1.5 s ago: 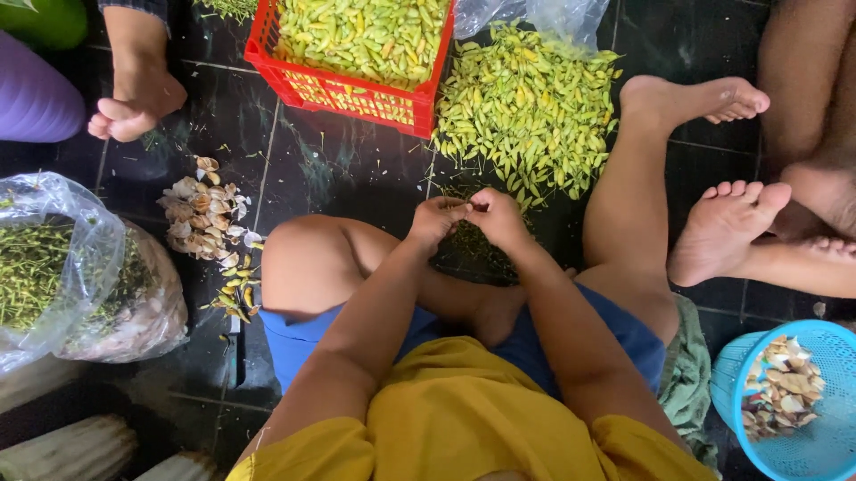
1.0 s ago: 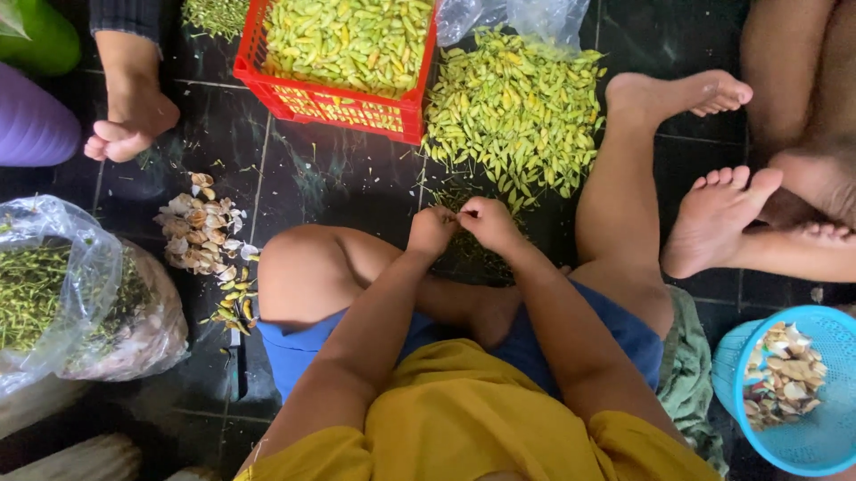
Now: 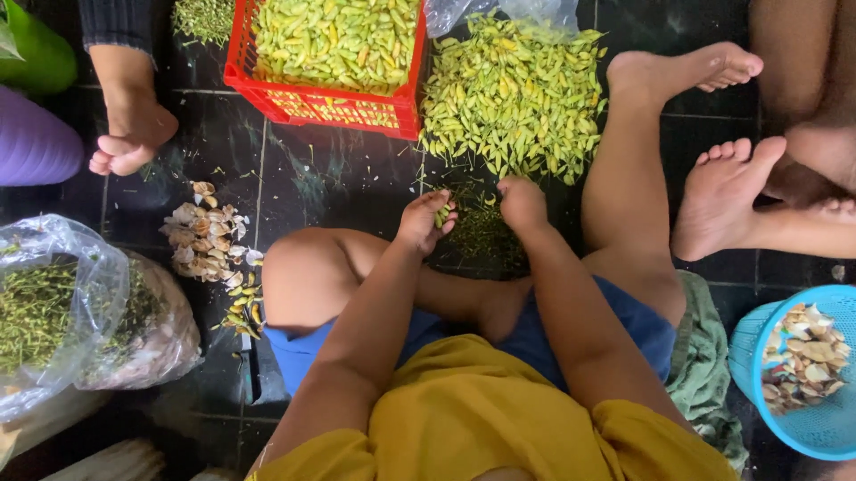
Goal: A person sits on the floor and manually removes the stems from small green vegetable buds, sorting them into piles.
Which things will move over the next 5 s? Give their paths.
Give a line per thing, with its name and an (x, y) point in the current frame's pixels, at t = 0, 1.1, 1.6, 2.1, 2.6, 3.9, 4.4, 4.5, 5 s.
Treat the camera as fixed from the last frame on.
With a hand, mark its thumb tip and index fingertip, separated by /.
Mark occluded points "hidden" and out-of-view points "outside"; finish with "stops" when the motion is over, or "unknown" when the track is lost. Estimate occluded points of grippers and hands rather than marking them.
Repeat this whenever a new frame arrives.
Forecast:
left hand: (445, 190)/(447, 196) (437, 188)/(445, 193) (447, 188)/(451, 190) (465, 211)/(458, 210) (450, 204)/(455, 204) (463, 196)/(448, 177) (454, 217)/(454, 211) (458, 217)/(458, 211) (454, 191)/(455, 202)
right hand: (498, 193)/(500, 188) (472, 183)/(466, 178) (495, 177)/(496, 178) (467, 200)/(465, 196) (514, 174)/(517, 174) (473, 189)/(474, 185) (466, 197)/(466, 204) (479, 196)/(481, 197) (484, 203)/(492, 197)

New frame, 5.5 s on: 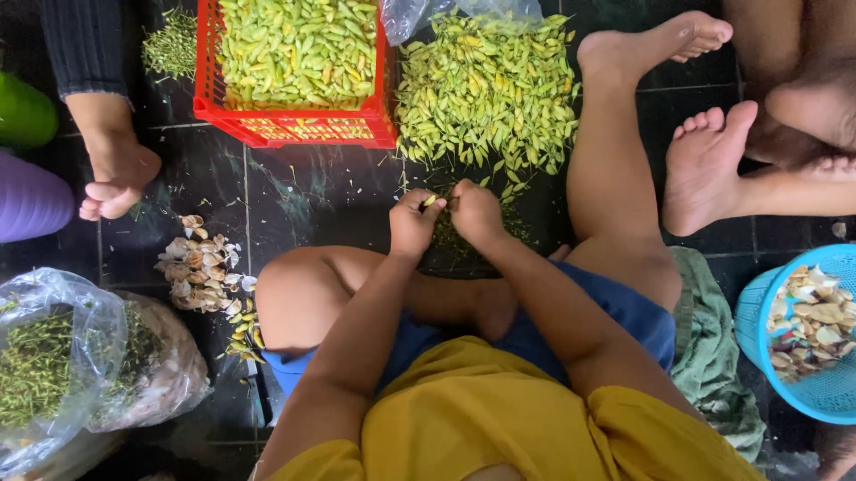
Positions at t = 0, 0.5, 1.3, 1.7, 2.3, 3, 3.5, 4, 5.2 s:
handful of green chilies: (429, 202) (430, 209) (431, 219) (429, 218) (426, 217) (429, 209) (429, 212) (421, 204) (435, 224)
left hand: (444, 203)/(436, 200) (445, 207)/(433, 200) (430, 209)/(441, 206) (449, 216)/(442, 210) (430, 198)/(434, 199) (428, 198)/(432, 196) (437, 193)/(434, 190) (422, 184)/(424, 191) (443, 223)/(443, 220)
right hand: (455, 201)/(459, 200) (462, 194)/(459, 189) (492, 175)/(496, 179) (446, 208)/(446, 212) (501, 172)/(512, 171) (506, 180)/(504, 191) (467, 186)/(468, 183) (463, 181)/(471, 185) (488, 176)/(487, 174)

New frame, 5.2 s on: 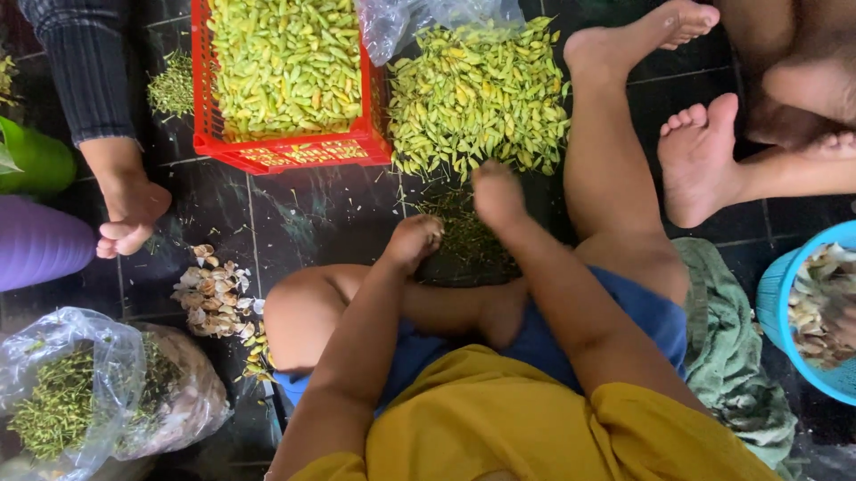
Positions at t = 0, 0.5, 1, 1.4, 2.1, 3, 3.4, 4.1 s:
handful of green chilies: (435, 237) (433, 218) (420, 220) (430, 223) (430, 233) (425, 221) (437, 224) (348, 152)
left hand: (443, 234)/(443, 231) (444, 207)/(439, 211) (421, 201)/(422, 206) (451, 226)/(444, 220) (439, 218)/(440, 215) (442, 224)/(443, 220) (455, 228)/(446, 221) (336, 134)/(341, 131)
right hand: (484, 184)/(483, 182) (451, 215)/(460, 215) (477, 216)/(485, 211) (463, 213)/(466, 208) (513, 189)/(513, 193) (458, 210)/(466, 208) (453, 212)/(455, 209) (463, 197)/(467, 200)

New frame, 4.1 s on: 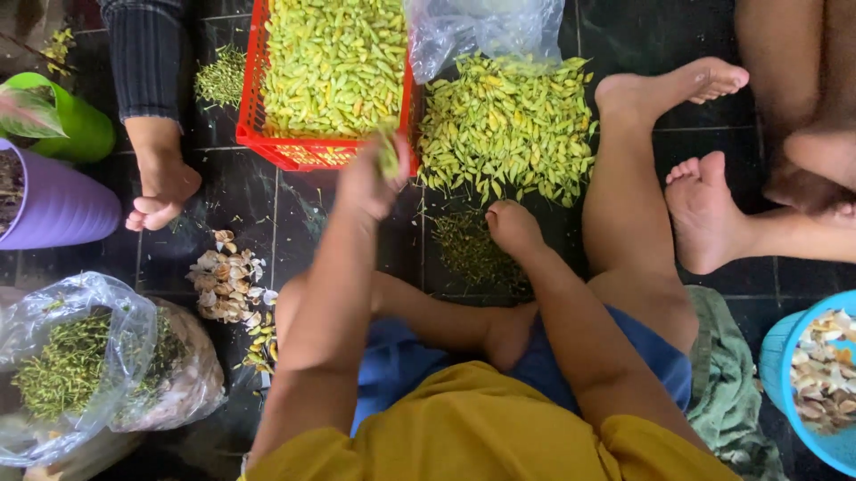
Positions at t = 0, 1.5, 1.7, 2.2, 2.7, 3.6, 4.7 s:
left hand: (380, 136)/(385, 134) (434, 216)/(439, 215) (442, 218)/(445, 220) (469, 233)/(461, 225) (443, 220)/(449, 219) (451, 217)/(456, 213) (463, 237)/(450, 233)
right hand: (488, 213)/(491, 216) (471, 222)/(470, 222) (504, 190)/(505, 183) (462, 218)/(462, 219) (483, 209)/(488, 205) (497, 183)/(512, 188) (481, 214)/(485, 213)

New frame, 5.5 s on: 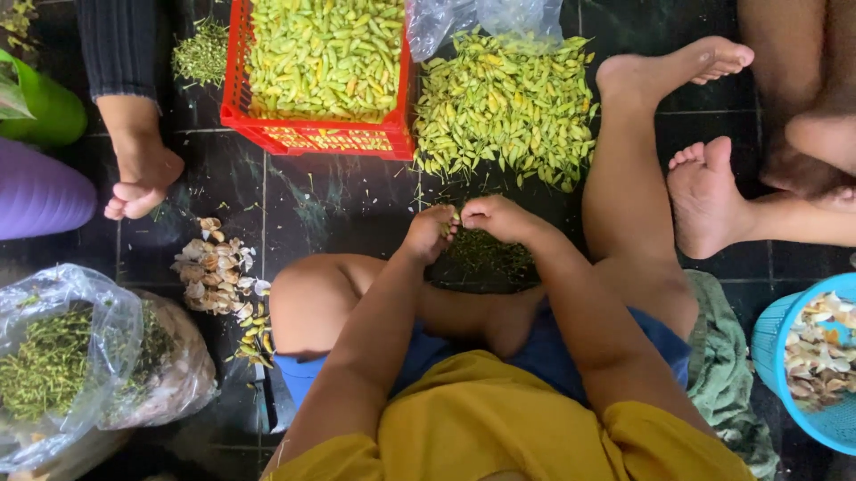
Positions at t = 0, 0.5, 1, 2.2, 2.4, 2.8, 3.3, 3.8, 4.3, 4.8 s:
handful of green chilies: (448, 227) (442, 220) (456, 211) (448, 214) (443, 212) (449, 223) (442, 210) (446, 227) stops
left hand: (451, 208)/(455, 212) (446, 201)/(450, 203) (480, 218)/(467, 208) (445, 198)/(448, 207) (438, 193)/(442, 204) (455, 201)/(452, 206) (457, 208)/(453, 210) (455, 211)/(452, 211) (466, 221)/(459, 230) (451, 197)/(452, 206)
right hand: (464, 225)/(466, 224) (511, 155)/(519, 151) (475, 204)/(475, 201) (456, 209)/(461, 217) (466, 209)/(466, 213) (503, 184)/(514, 187) (457, 210)/(469, 221) (488, 186)/(490, 188) (473, 190)/(479, 191) (474, 186)/(482, 190)

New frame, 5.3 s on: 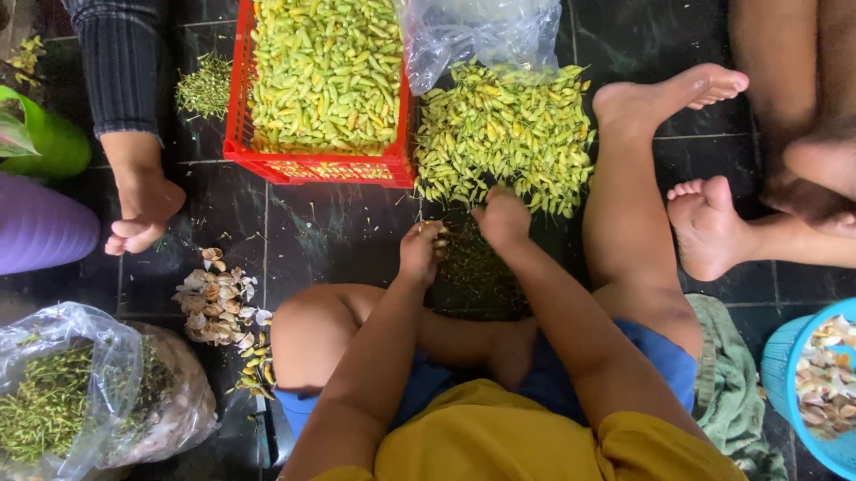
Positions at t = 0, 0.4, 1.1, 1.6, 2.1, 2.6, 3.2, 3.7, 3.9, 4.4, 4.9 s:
handful of green chilies: (437, 238) (437, 241) (391, 178) hidden hidden hidden hidden hidden hidden hidden hidden
small green chili: hidden hidden hidden (497, 228) (497, 228) (497, 228) (497, 228) (497, 228) (497, 228) (515, 245) (496, 246)
left hand: (439, 222)/(437, 225) (447, 223)/(442, 224) (382, 154)/(390, 157) (371, 186)/(363, 178) (353, 193)/(347, 191) (366, 196)/(369, 193) (384, 207)/(389, 200) (385, 198)/(391, 192) (385, 202)/(388, 196) (378, 207)/(381, 203) (471, 256)/(459, 246)
right hand: (476, 210)/(491, 203) (485, 195)/(490, 196) (480, 201)/(481, 203) (475, 188)/(477, 184) (353, 120)/(368, 64) (298, 89)/(298, 61) (345, 19)/outside (302, 39)/(308, 16) (376, 56)/(372, 43) (533, 238)/(526, 235) (507, 251)/(505, 244)

